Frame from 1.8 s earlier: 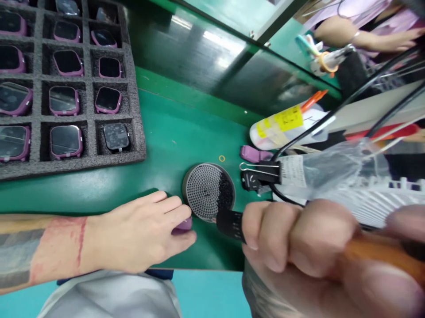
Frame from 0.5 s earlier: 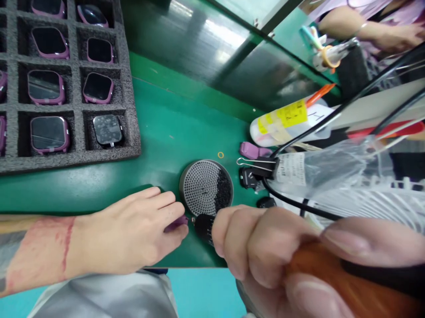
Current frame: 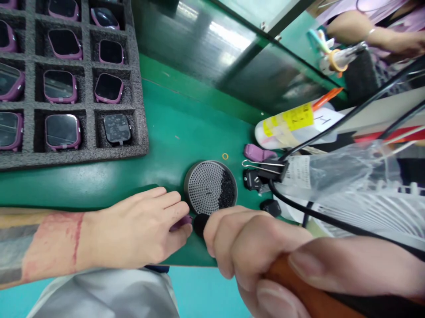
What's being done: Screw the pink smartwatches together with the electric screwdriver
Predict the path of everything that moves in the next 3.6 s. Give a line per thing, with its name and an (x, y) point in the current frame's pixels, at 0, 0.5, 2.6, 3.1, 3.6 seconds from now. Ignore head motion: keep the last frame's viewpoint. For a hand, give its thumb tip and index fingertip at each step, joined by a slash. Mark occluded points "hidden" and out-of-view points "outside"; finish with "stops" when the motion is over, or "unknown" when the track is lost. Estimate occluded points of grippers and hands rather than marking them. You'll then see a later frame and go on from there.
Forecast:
orange electric screwdriver: (299, 284) (379, 260) hidden hidden (395, 265)
pink smartwatch: (181, 223) (177, 227) (185, 225) (186, 229) (180, 233)
left hand: (187, 231)/(174, 234) (172, 245)/(177, 242) (181, 231)/(171, 233) (183, 233)/(167, 238) (175, 248)/(173, 247)
right hand: (258, 279)/(290, 282) (298, 235)/(335, 220) unknown

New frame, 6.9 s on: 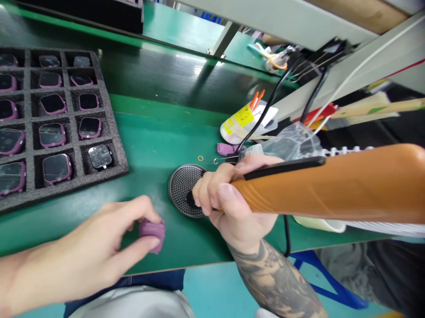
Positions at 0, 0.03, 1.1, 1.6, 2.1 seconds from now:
orange electric screwdriver: (312, 188) (312, 188) hidden hidden (245, 196)
pink smartwatch: (152, 235) (158, 234) (169, 227) stops
left hand: (146, 226)/(148, 234) (153, 225)/(153, 234) (168, 231)/(172, 230) (170, 229)/(168, 233) (170, 233)/(170, 234)

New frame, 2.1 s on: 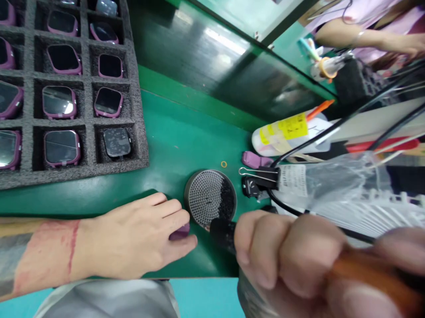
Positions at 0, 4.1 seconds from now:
orange electric screwdriver: (359, 269) (390, 250)
pink smartwatch: (179, 231) (170, 240)
left hand: (178, 239)/(177, 240) (163, 261)/(168, 256)
right hand: (342, 287)/(397, 262) (302, 209)/(363, 204)

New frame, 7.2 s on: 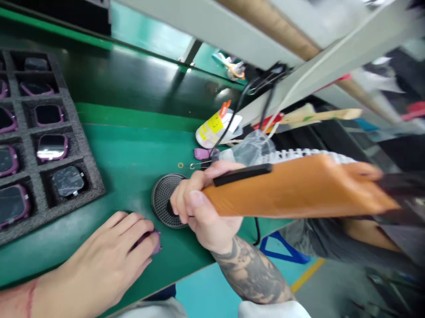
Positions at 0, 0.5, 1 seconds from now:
orange electric screwdriver: (279, 190) (210, 192) (198, 175)
right hand: (190, 188)/(205, 176) (190, 232)/(172, 180) (191, 232)/(170, 170)

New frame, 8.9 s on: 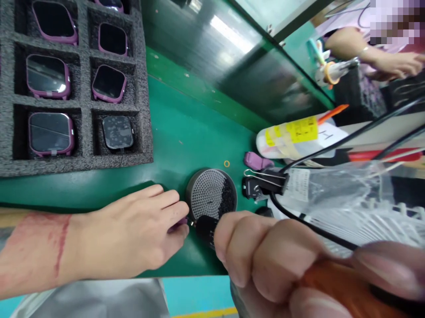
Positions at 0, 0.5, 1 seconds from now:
orange electric screwdriver: hidden (302, 291) outside
pink smartwatch: (179, 224) (179, 224) (172, 235)
left hand: (180, 231)/(174, 231) (179, 230)/(166, 237) (168, 250)/(166, 252)

